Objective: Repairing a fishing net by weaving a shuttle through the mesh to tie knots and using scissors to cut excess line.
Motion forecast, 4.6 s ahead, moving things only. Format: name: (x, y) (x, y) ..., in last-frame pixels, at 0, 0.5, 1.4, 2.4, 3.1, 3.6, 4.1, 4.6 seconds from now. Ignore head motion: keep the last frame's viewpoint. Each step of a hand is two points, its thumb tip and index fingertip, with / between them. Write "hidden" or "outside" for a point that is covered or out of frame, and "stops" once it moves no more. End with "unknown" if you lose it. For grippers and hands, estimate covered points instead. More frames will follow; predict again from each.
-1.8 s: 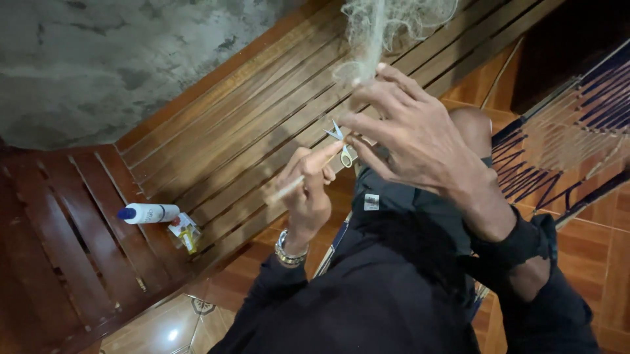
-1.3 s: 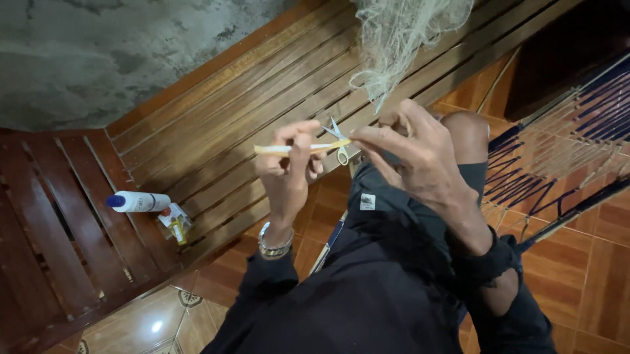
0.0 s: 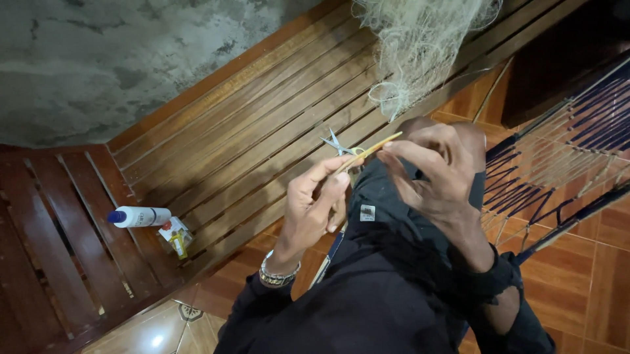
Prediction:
yellow netting shuttle: (359, 157) (360, 148) (298, 144) (388, 191) (366, 151) (352, 125) (406, 160) (414, 173)
white fishing net: (418, 39) (418, 39) (418, 39) outside outside outside (409, 8) (404, 13)
left hand: (342, 176)/(358, 157) (337, 169)/(365, 150) (302, 157)/(322, 153) (348, 77)/(367, 80) (265, 110)/(281, 96) (241, 126)/(250, 100) (299, 121)/(320, 110) (328, 138)/(333, 147)
right hand: (388, 147)/(384, 142) (383, 136)/(378, 129) (384, 155)/(383, 149) (379, 196)/(363, 194) (364, 131)/(360, 133) (342, 119)/(330, 126) (399, 158)/(387, 151) (404, 169)/(395, 158)

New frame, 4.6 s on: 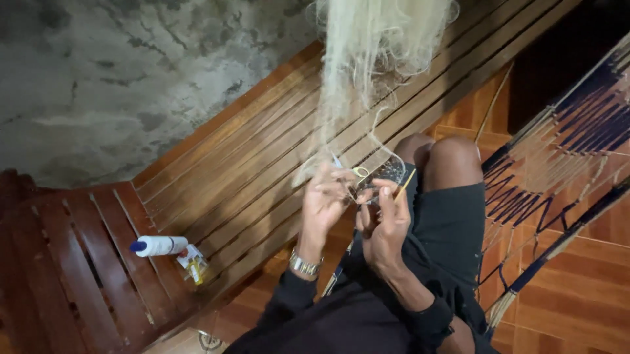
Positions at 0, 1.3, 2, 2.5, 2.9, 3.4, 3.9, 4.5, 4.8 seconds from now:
yellow netting shuttle: (399, 192) (385, 196) (489, 175) (484, 176) (470, 178) (424, 199) (366, 232) (342, 237) (390, 203)
white fishing net: (372, 54) (376, 42) (382, 35) (366, 40) (359, 41) (371, 43) (375, 48) (374, 49) (379, 49)
left hand: (322, 163)/(327, 171) (228, 168)/(279, 71) (261, 97)/(236, 66) (255, 139)/(251, 75) (245, 160)/(252, 73) (261, 158)/(298, 110) (270, 156)/(330, 122) (279, 157)/(341, 124) (272, 154)/(339, 118)
right hand: (388, 189)/(380, 179) (383, 184)/(369, 170) (497, 172)/(462, 144) (482, 176)/(456, 145) (471, 184)/(441, 160) (434, 204)/(391, 190) (373, 233)/(331, 235) (342, 237)/(311, 254) (371, 206)/(363, 203)

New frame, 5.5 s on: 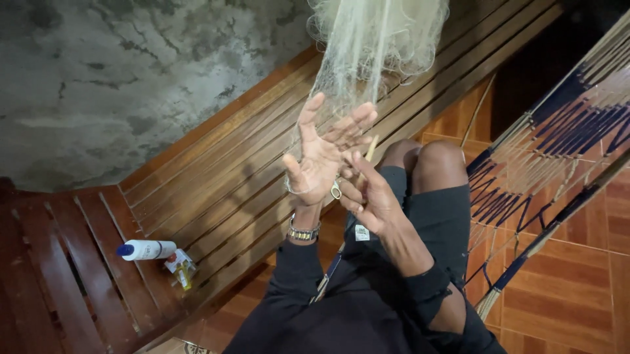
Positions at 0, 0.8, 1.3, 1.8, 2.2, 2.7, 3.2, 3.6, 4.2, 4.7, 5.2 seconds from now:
yellow netting shuttle: (367, 157) (417, 160) (415, 158) (421, 156) (416, 158) (411, 158) (413, 159) (411, 161) (414, 163) (404, 165) (407, 167)
white fishing net: (374, 47) (365, 46) (369, 55) (369, 44) (366, 33) (366, 35) (370, 34) (365, 43) (376, 37) (371, 44) (370, 50)
left hand: (278, 166)/(316, 96) (265, 126)/(246, 90) (283, 129)/(304, 106) (279, 120)/(289, 135) (287, 116)/(286, 130) (274, 120)/(286, 133) (278, 120)/(296, 132) (283, 125)/(298, 142) (301, 128)/(311, 149) (293, 124)/(340, 136) (296, 129)/(343, 134)
right hand: (362, 156)/(347, 163) (395, 148)/(397, 147) (392, 147)/(394, 145) (394, 146)/(396, 145) (390, 149)/(391, 148) (382, 154)/(381, 154) (386, 153)/(385, 152) (383, 154)/(383, 154) (386, 159)/(385, 158) (376, 161)/(375, 161) (384, 163)/(380, 156)

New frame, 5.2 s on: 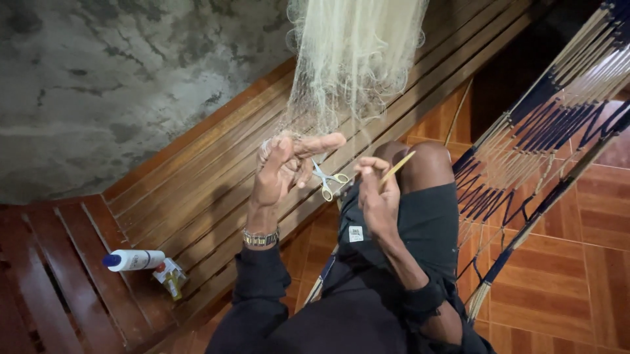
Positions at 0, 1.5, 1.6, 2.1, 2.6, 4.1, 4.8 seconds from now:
yellow netting shuttle: (392, 171) (307, 223) (308, 215) (251, 170) (243, 181) (222, 189) (221, 181)
scissors with pale yellow handles: (326, 179) (326, 179) (326, 179) (326, 179) (326, 179) (315, 192) (320, 184)
white fishing net: (352, 59) (338, 63) (337, 63) (328, 78) (308, 88) (305, 66) (277, 111)
left hand: (282, 136)/(329, 140) (282, 159)/(266, 161) (270, 153)/(262, 153) (260, 147)/(261, 156) (250, 153)/(233, 158) (224, 160)/(215, 166) (229, 157)/(217, 157)
right hand: (370, 168)/(365, 161) (300, 223)/(292, 186) (315, 218)/(301, 173) (277, 192)/(278, 158) (336, 178)/(340, 163) (329, 199)/(334, 189) (363, 186)/(369, 164)

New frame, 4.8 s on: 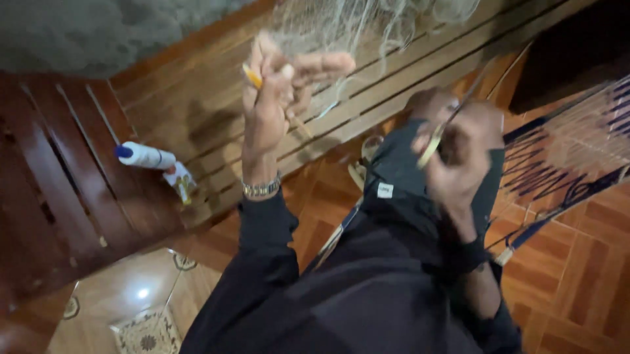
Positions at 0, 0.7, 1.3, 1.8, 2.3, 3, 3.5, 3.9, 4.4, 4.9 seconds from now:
yellow netting shuttle: (276, 101) (280, 114) (278, 114) (283, 113) (280, 111) (271, 95) (272, 88) (270, 90) (269, 94) (263, 89)
scissors with pale yellow handles: (448, 123) (440, 68) (480, 107) (445, 74) hidden hidden hidden hidden hidden (494, 118)
white fishing net: (364, 25) (330, 36) (332, 43) (383, 10) (396, 4) (388, 4) (383, 5) (392, 8) (390, 8) (381, 12)
left hand: (291, 73)/(276, 70) (293, 78)/(276, 82) (290, 75)/(276, 82) (293, 75)/(283, 76) (294, 81)/(280, 83) (330, 71)/(316, 62) (336, 63)/(310, 72) (326, 59)/(303, 77) (318, 68)/(309, 64) (322, 55)/(286, 76)
right hand: (424, 141)/(443, 117) (378, 54)/(417, 8) (397, 68)/(433, 37) (372, 61)/(387, 15) (386, 80)/(409, 35) (375, 88)/(402, 43) (375, 89)/(410, 47) (400, 77)/(432, 37) (390, 86)/(416, 45) (387, 109)/(423, 73)

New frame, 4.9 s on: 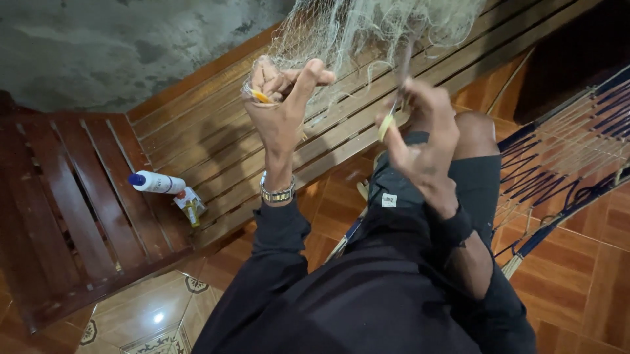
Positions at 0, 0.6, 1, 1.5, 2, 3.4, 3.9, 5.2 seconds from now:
scissors with pale yellow handles: (401, 84) (367, 105) (362, 103) (358, 99) (371, 103) (355, 98) (353, 97) (368, 103)
white fishing net: (364, 29) (367, 32) (371, 30) (376, 31) (372, 30) (378, 24) (378, 25) (389, 19)
left hand: (317, 69)/(286, 88) (320, 70)/(293, 77) (316, 72)/(313, 73) (317, 75)/(311, 79) (312, 76)/(301, 78) (307, 74)/(283, 91) (309, 73)/(283, 88) (309, 72)/(282, 94)
right hand: (380, 114)/(407, 80) (373, 134)/(382, 98) (371, 133)/(379, 98) (368, 126)/(373, 91) (371, 127)/(379, 99) (360, 119)/(366, 89) (359, 118)/(364, 88) (372, 127)/(381, 95)

